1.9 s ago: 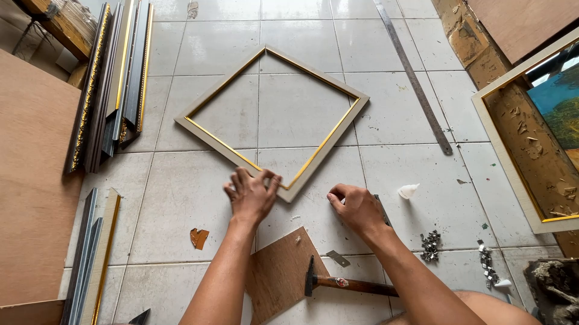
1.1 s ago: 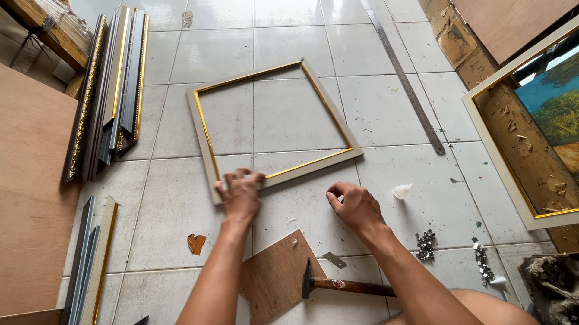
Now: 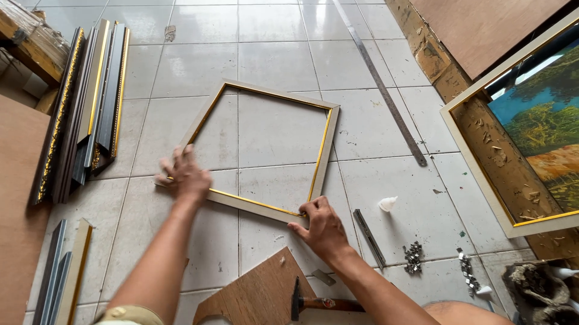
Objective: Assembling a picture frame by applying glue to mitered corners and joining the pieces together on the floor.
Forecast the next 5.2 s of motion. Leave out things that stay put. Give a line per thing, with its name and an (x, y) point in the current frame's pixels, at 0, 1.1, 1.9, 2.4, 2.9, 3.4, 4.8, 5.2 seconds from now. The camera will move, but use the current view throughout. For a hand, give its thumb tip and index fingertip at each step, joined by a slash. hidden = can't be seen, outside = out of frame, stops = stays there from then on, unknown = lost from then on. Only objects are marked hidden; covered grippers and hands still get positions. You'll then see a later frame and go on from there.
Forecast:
beige picture frame with gold trim and black back: (258, 147) (227, 148) (236, 141) (229, 161) (232, 158) (233, 160) stops
small white glue bottle: (387, 204) (387, 204) (387, 204) (387, 204) (387, 204) (387, 204) (387, 204) (364, 206)
left hand: (203, 175)/(189, 148) (333, 129)/(326, 114) (291, 205)/(305, 185) (280, 216)/(280, 202) (292, 229)/(289, 215) (293, 236)/(292, 222) (296, 236)/(307, 227) (296, 237)/(307, 226)
right hand: (292, 223)/(301, 212) (360, 154)/(351, 151) (309, 183)/(309, 175) (310, 196)/(316, 213) (311, 207)/(316, 228) (306, 219)/(311, 237) (393, 218)/(417, 202) (351, 205)/(351, 204)

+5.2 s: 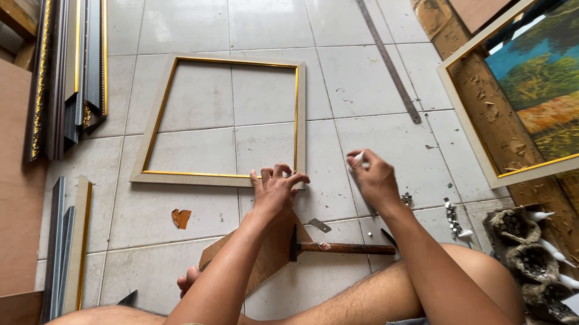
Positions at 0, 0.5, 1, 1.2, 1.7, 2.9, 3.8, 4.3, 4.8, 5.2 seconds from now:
small white glue bottle: (361, 158) (320, 194) (318, 197) (319, 197) (318, 197) (318, 195) (343, 172) (383, 158) stops
right hand: (349, 158)/(348, 157) (317, 202)/(322, 198) (315, 204)/(322, 201) (315, 205)/(322, 202) (313, 203)/(322, 201) (315, 201)/(320, 197) (334, 181)/(346, 177) (377, 163)/(382, 153) (298, 185)/(313, 177) (304, 188)/(317, 178)

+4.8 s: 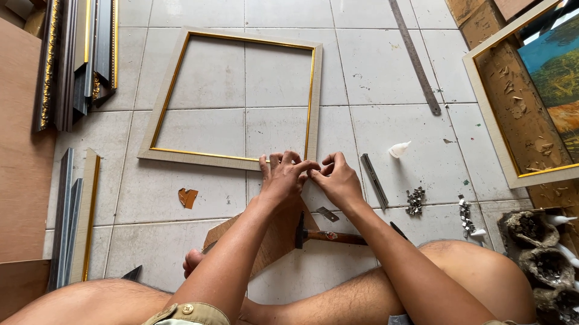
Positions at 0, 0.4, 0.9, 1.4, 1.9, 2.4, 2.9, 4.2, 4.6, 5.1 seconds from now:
beige picture frame with gold trim and black back: (238, 98) (238, 98) (237, 97) (238, 97) (237, 99) (241, 101) (243, 113) (386, 71) (404, 95) (415, 87)
left hand: (306, 179)/(312, 171) (306, 179)/(314, 168) (305, 177)/(314, 167) (305, 176)/(309, 173) (297, 162)/(289, 152) (287, 175)/(289, 163) (305, 184)/(298, 172) (273, 183)/(279, 120) (298, 191)/(296, 148) (277, 188)/(275, 169)
right hand: (308, 173)/(324, 165) (315, 176)/(328, 166) (333, 164)/(326, 159) (328, 157)/(327, 179) (333, 150)/(325, 168) (331, 144)/(323, 155) (321, 153)/(316, 164) (304, 178)/(313, 168) (296, 192)/(307, 182) (347, 165)/(343, 149)

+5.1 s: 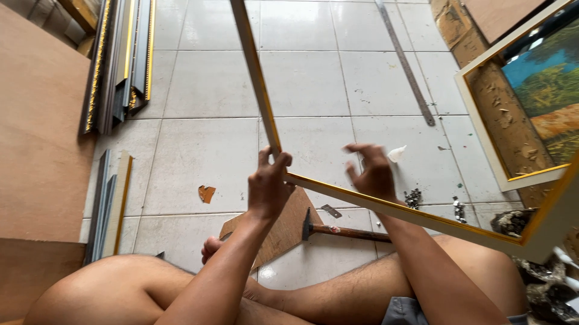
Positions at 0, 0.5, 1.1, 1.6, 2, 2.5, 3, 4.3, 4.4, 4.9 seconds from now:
beige picture frame with gold trim and black back: (407, 95) (397, 92) (359, 147) (358, 154) (359, 160) (353, 162) (349, 155) stops
small white glue bottle: (396, 154) (400, 150) (326, 171) (323, 177) (322, 179) stops
right hand: (351, 164)/(347, 150) (392, 150)/(395, 147) (320, 180)/(319, 175) (317, 185)/(314, 176) (316, 187)/(312, 178) (315, 189)/(311, 178) (313, 188)/(311, 177) stops

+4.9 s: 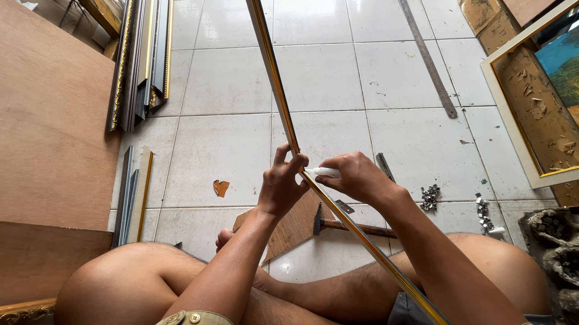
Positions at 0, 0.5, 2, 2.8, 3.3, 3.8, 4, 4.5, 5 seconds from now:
beige picture frame with gold trim and black back: (357, 144) (358, 144) (358, 144) (364, 140) (407, 108) (385, 62) (384, 55) (347, 67) (283, 53)
small white glue bottle: (326, 172) (325, 172) (325, 172) (344, 154) (350, 157) stops
left hand: (305, 181)/(304, 167) (306, 180)/(305, 166) (305, 180)/(305, 166) (302, 180)/(302, 166) (297, 178)/(294, 162) (298, 177)/(293, 156) (308, 176)/(295, 130) (342, 165)/(348, 154) (297, 146)/(297, 129)
right hand: (320, 180)/(318, 171) (321, 182)/(320, 175) (318, 182)/(319, 178) (342, 157)/(342, 152) (365, 162)/(360, 137) (316, 173)/(307, 155) (320, 167)/(311, 153) (321, 167)/(319, 157) (377, 156)/(385, 138)

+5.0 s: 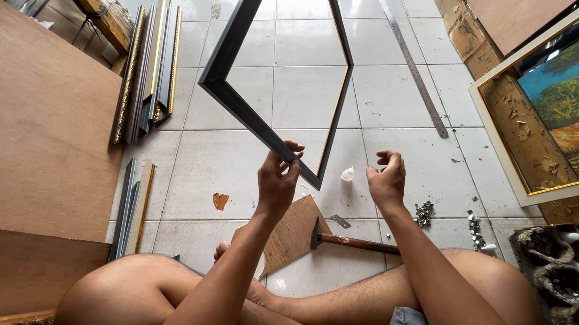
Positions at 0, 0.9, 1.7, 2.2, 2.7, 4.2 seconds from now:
beige picture frame with gold trim and black back: (285, 77) (263, 96) (265, 119) (266, 125) stops
small white glue bottle: (347, 175) (346, 174) (341, 178) (345, 181) (340, 190) (344, 189)
left hand: (296, 163)/(297, 146) (272, 159)/(266, 146) (266, 166)/(257, 158) stops
right hand: (373, 173)/(380, 156) (342, 175)/(341, 173) (317, 180)/(336, 184) (335, 189)/(341, 187) (339, 197)/(341, 194) (339, 197)/(343, 198)

